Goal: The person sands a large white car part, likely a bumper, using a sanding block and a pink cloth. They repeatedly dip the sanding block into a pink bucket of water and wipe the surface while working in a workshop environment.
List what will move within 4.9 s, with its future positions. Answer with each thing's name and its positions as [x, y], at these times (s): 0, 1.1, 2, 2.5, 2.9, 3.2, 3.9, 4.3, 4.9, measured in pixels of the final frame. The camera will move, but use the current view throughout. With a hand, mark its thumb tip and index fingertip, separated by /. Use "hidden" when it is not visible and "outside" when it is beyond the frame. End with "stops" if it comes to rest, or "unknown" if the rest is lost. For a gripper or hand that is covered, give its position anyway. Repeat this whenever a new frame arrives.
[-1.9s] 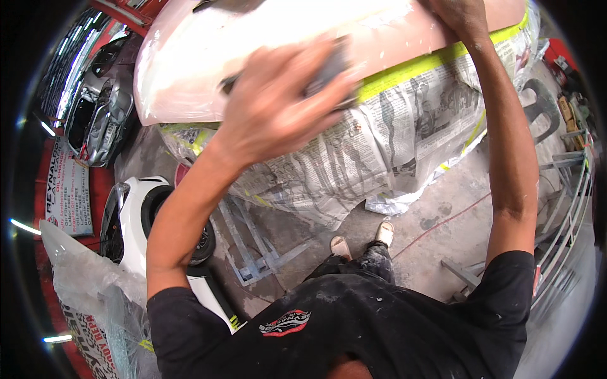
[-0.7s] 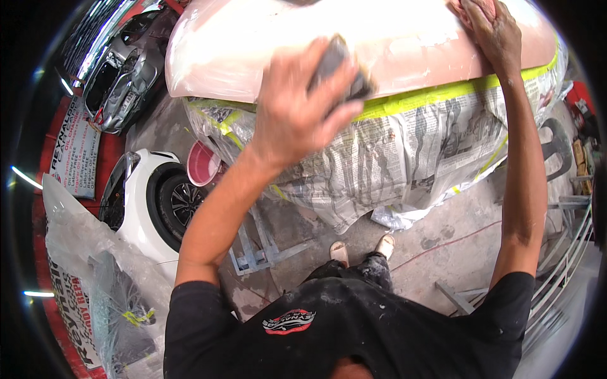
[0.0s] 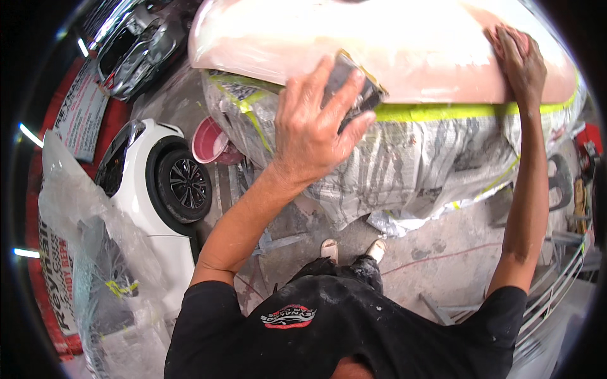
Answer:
dark sanding block wrapped in sandpaper: [349, 87] [235, 39] [280, 63] [394, 75] [435, 77] [366, 93] [478, 77] [439, 75] [496, 75]
pink cloth: [512, 42] [511, 42] [511, 42] [512, 42] [508, 39] [519, 42] [525, 48] [530, 51] [527, 46]
left hand: [364, 98]/[349, 62] [262, 41]/[242, 34] [306, 71]/[280, 50] [396, 99]/[396, 61] [421, 112]/[448, 81] [373, 121]/[397, 92] [467, 110]/[501, 94] [434, 113]/[467, 92] [487, 107]/[510, 92]
right hand: [501, 34]/[509, 30] [504, 32]/[509, 29] [503, 31]/[509, 29] [501, 30]/[506, 26] [494, 31]/[498, 35] [507, 39]/[519, 44] [510, 44]/[521, 46] [512, 45]/[518, 48] [522, 47]/[526, 44]

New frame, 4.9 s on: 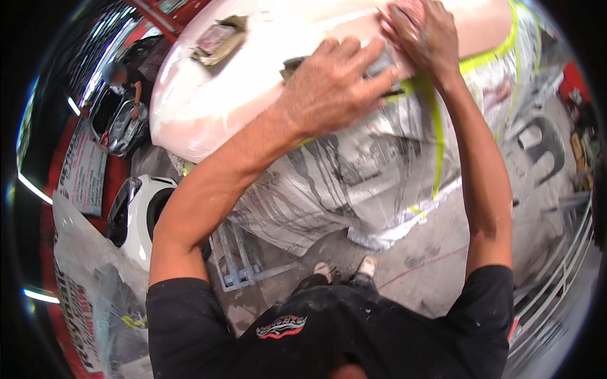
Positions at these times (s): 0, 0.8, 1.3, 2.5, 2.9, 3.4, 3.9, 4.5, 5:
dark sanding block wrapped in sandpaper: [360, 72] [269, 102] [273, 99] [194, 183] [179, 193] [181, 190] [199, 176] [296, 199] [282, 125]
pink cloth: [408, 12] [418, 23] [410, 20] [304, 87] [225, 113] [206, 82] [194, 90] stops
left hand: [366, 110]/[382, 81] [300, 124]/[296, 93] [300, 126]/[300, 93] [207, 183]/[190, 170] [184, 199]/[174, 181] [183, 197]/[179, 178] [208, 184]/[191, 152] [289, 228]/[274, 196] [208, 99]/[189, 70]
right hand: [403, 18]/[413, 11] [408, 19]/[420, 9] [397, 16]/[415, 11] [294, 93]/[294, 59] [220, 119]/[219, 97] [194, 98]/[203, 68] [200, 211]/[210, 166] [264, 209]/[328, 176] [268, 145]/[282, 115]

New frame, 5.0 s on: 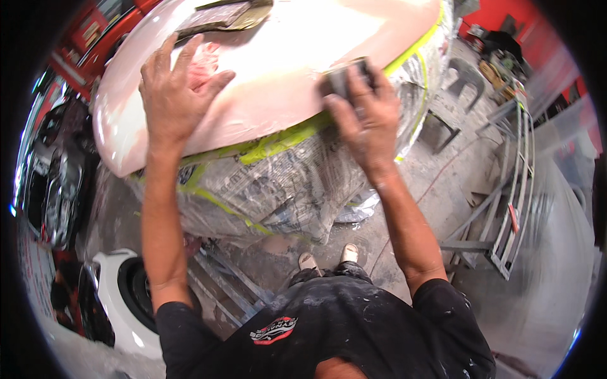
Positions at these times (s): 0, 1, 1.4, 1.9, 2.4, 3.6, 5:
dark sanding block wrapped in sandpaper: [347, 81] [392, 19] [308, 87] [350, 43] [387, 30] [360, 43] [374, 32]
pink cloth: [200, 66] [211, 68] [230, 41] [289, 27] [264, 41] stops
left hand: [228, 75]/[202, 40] [226, 67]/[217, 56] [252, 31]/[244, 24] [300, 25]/[289, 21] [282, 47]/[274, 32] [277, 46]/[268, 34] [273, 47]/[267, 38]
right hand: [327, 106]/[345, 72] [384, 24]/[394, 13] [302, 107]/[314, 73] [331, 63]/[341, 37] [366, 36]/[381, 26] [345, 60]/[354, 41] [369, 37]/[382, 19]

